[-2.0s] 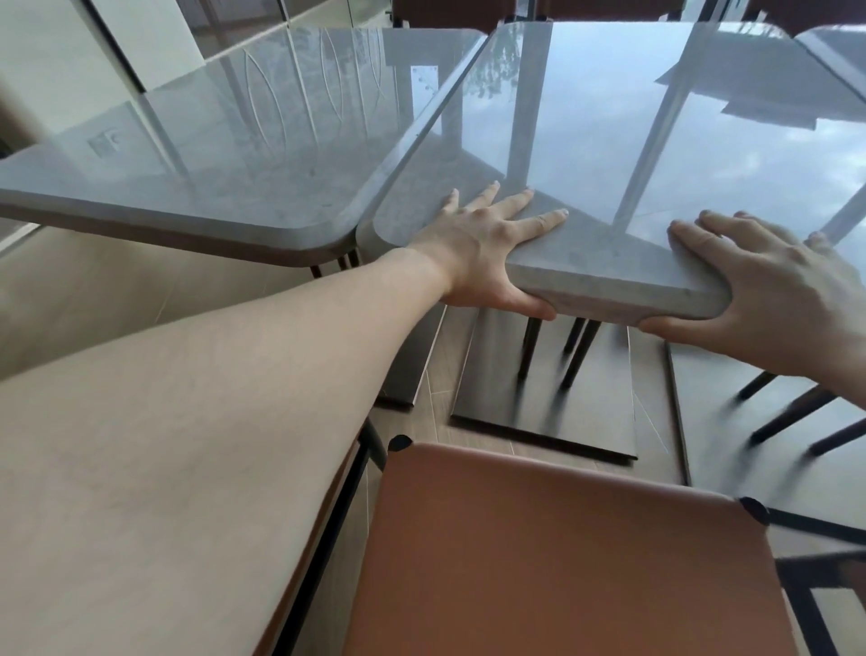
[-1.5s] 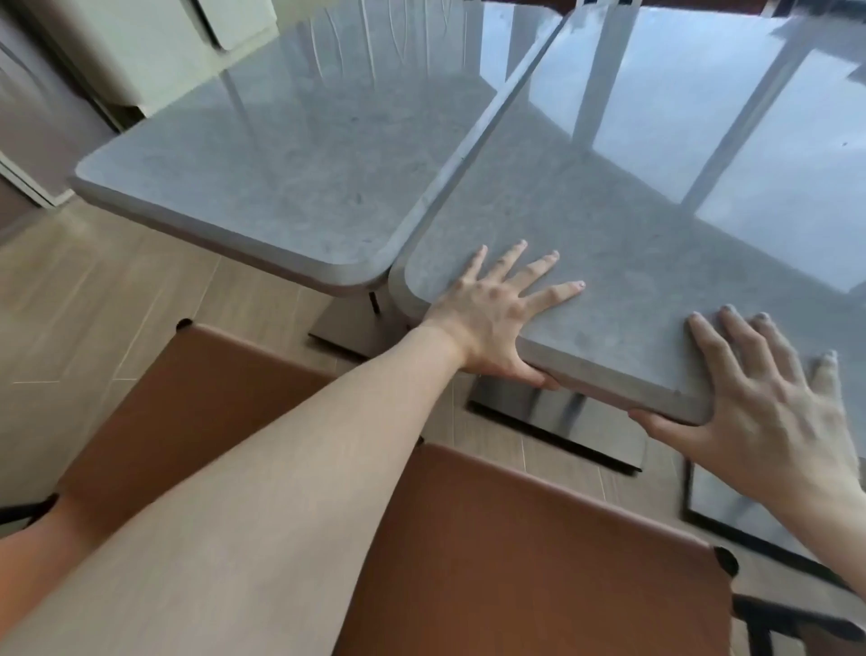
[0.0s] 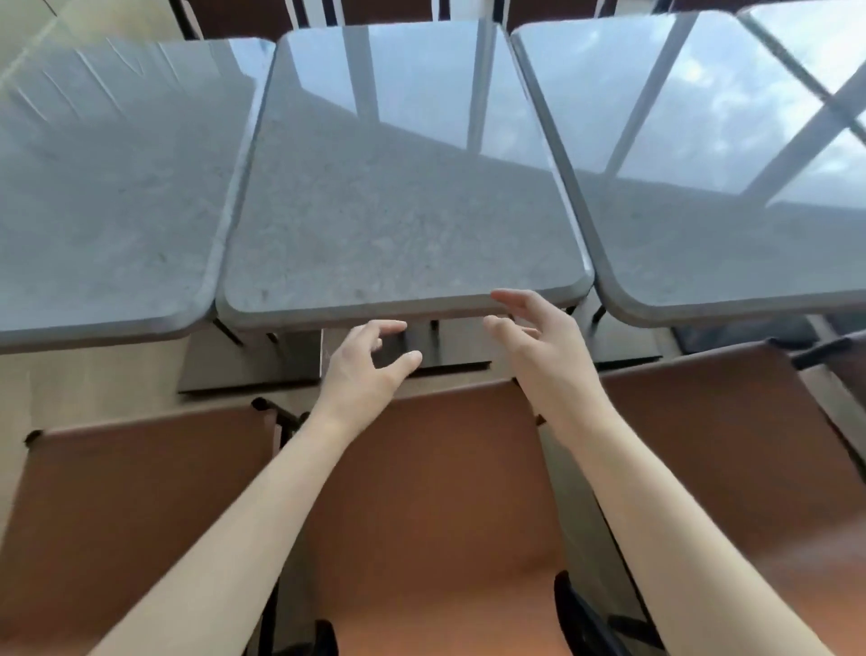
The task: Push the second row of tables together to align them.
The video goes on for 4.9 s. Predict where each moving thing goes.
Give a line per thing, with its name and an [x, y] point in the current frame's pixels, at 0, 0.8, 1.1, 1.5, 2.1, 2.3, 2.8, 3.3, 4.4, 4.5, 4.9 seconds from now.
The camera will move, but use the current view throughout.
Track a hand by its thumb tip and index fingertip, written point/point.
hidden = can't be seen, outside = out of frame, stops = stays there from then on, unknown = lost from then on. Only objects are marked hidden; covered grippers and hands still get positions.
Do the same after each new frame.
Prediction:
gray marble-top table: [704, 160] [704, 160] [704, 160] [704, 160] [704, 160] [704, 160] [704, 160] [704, 160] [704, 160] [723, 163] [727, 171]

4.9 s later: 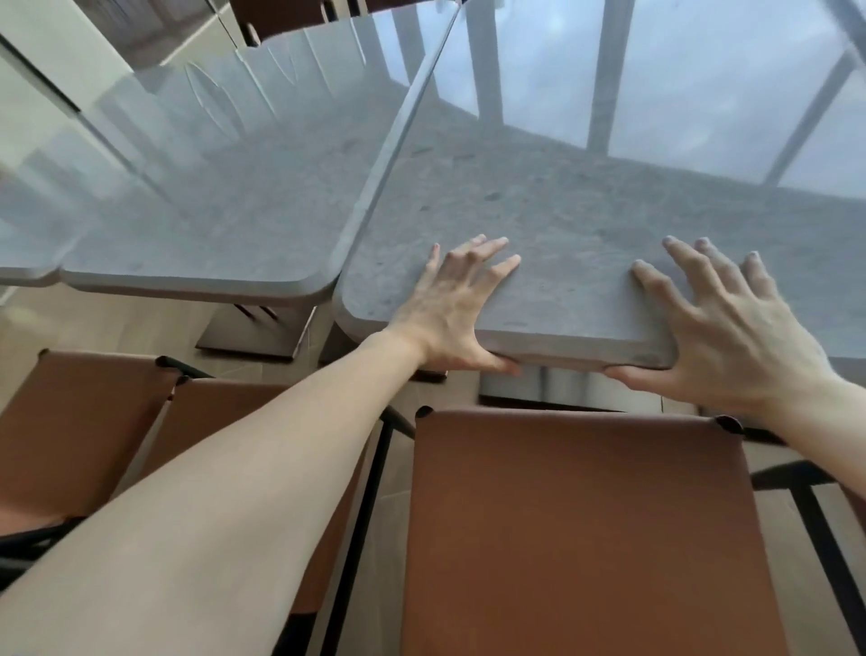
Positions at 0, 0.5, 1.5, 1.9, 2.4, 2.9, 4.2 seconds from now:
gray marble-top table: [636, 156] [621, 154] [615, 153] [600, 140] [603, 139] [585, 137] [600, 105]
left hand: [515, 371]/[512, 256] [522, 359]/[518, 250] [522, 354]/[520, 245] [524, 337]/[522, 230] [525, 324]/[522, 221] [531, 293]/[521, 225] [313, 273]/[285, 304]
right hand: [611, 378]/[643, 277] [607, 369]/[638, 265] [613, 358]/[632, 252] [610, 337]/[631, 241] [612, 320]/[634, 228] [599, 295]/[635, 239] [558, 241]/[586, 202]

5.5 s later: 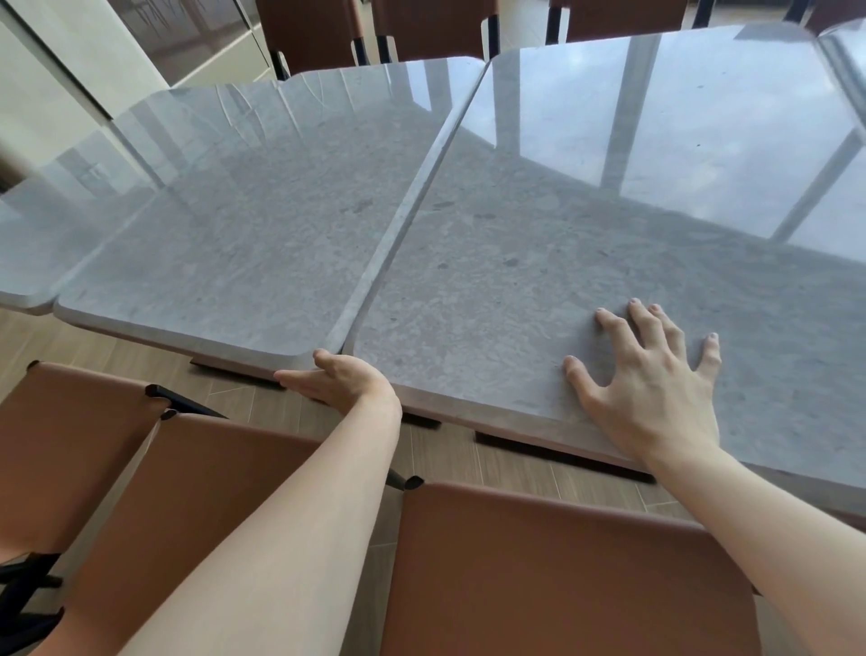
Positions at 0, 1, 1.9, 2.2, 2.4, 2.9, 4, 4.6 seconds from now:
left hand: [317, 361]/[277, 378] [313, 361]/[288, 351] [132, 477]/[184, 425] unknown
right hand: [571, 356]/[603, 311] [573, 357]/[602, 313] [227, 457]/[292, 392] unknown

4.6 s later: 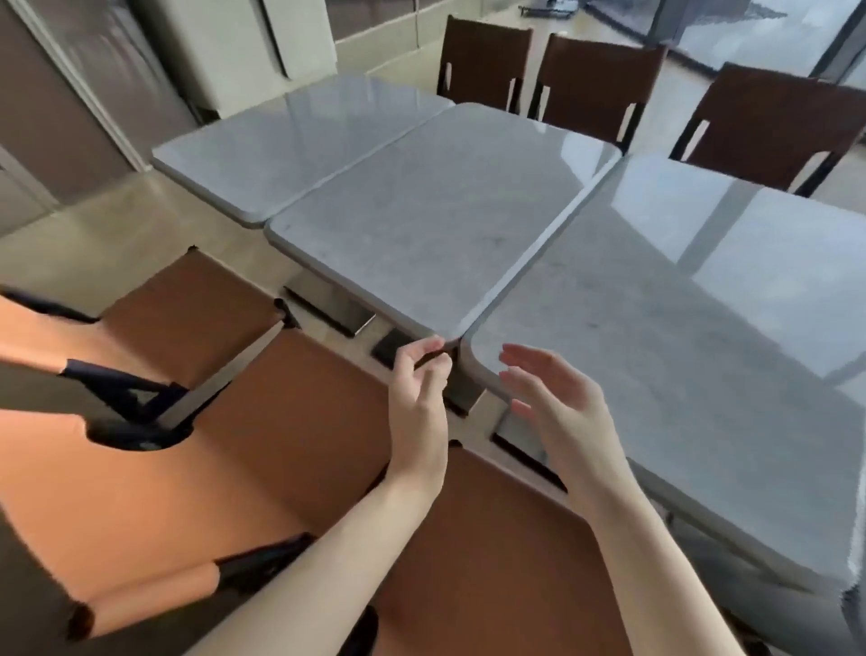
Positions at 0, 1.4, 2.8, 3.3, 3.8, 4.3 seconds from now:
gray marble-top table: [704, 325] [704, 325] [686, 335] [682, 340] [690, 337] [699, 341]
left hand: [445, 359]/[448, 340] [444, 339]/[430, 338] [559, 437]/[589, 370] stops
right hand: [512, 368]/[504, 344] [559, 356]/[545, 359] [615, 476]/[668, 422] [619, 476]/[666, 416] stops

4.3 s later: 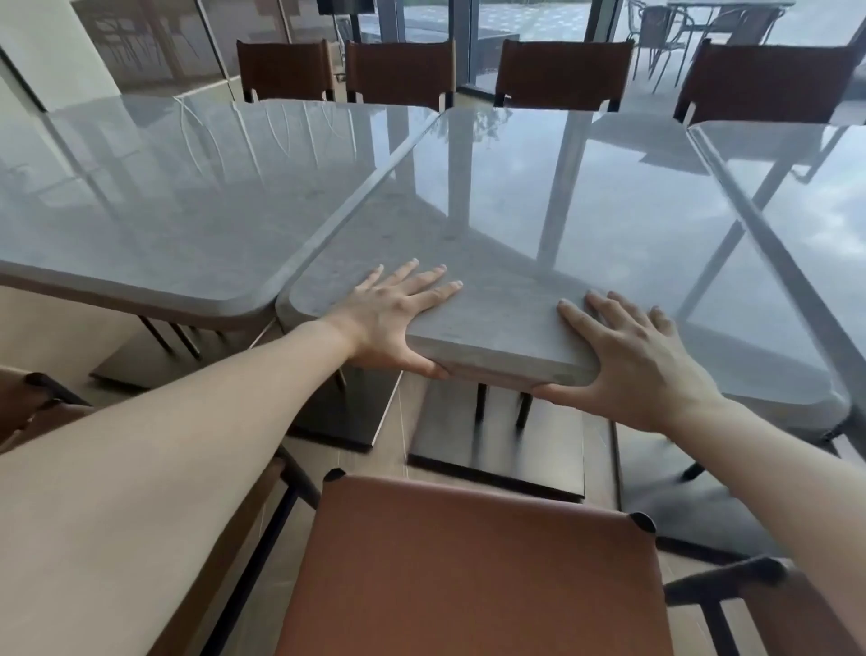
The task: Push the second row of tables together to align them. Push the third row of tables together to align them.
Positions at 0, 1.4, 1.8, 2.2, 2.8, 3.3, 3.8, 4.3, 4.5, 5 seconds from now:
gray marble-top table: [568, 237] [525, 215] stops
gray marble-top table: [805, 210] [805, 210] [805, 210] [805, 210] [805, 210] [805, 210] [805, 210] outside outside outside

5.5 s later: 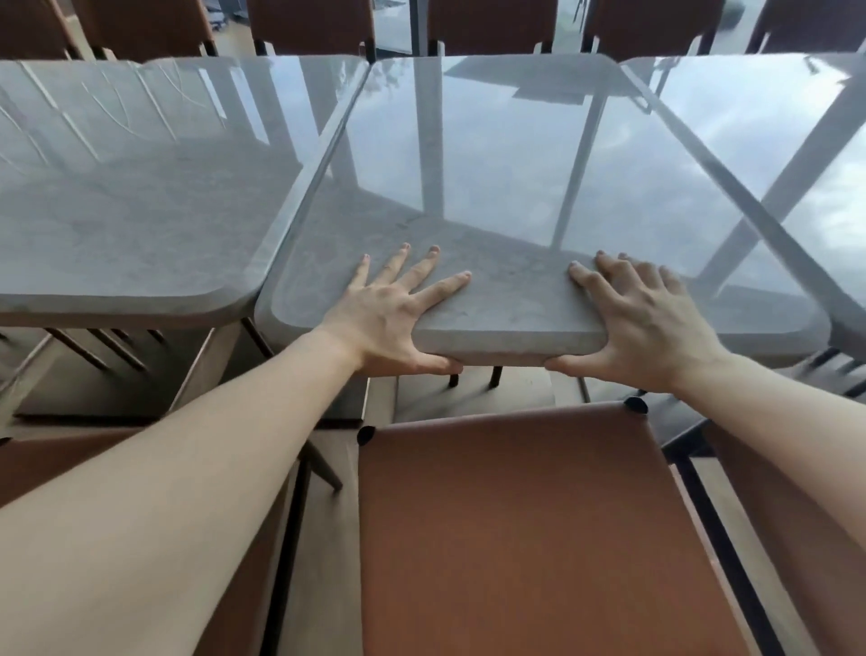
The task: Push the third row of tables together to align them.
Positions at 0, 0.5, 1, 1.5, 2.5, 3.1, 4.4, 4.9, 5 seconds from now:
gray marble-top table: [514, 189] [517, 183] [524, 195] [526, 189] [516, 183] [496, 206] stops
left hand: [459, 368]/[466, 267] [461, 368]/[458, 275] [455, 366]/[467, 269] [454, 362]/[469, 268] [456, 298]/[458, 256] [178, 270]/[119, 264] [367, 182]/[318, 154] [683, 239]/[666, 198] [676, 257]/[658, 228]
right hand: [550, 367]/[578, 272] [549, 363]/[576, 262] [548, 364]/[568, 266] [554, 360]/[570, 264] [543, 327]/[565, 250] [350, 286]/[352, 249] [409, 248]/[390, 271] [636, 274]/[640, 234] [645, 275]/[642, 239]

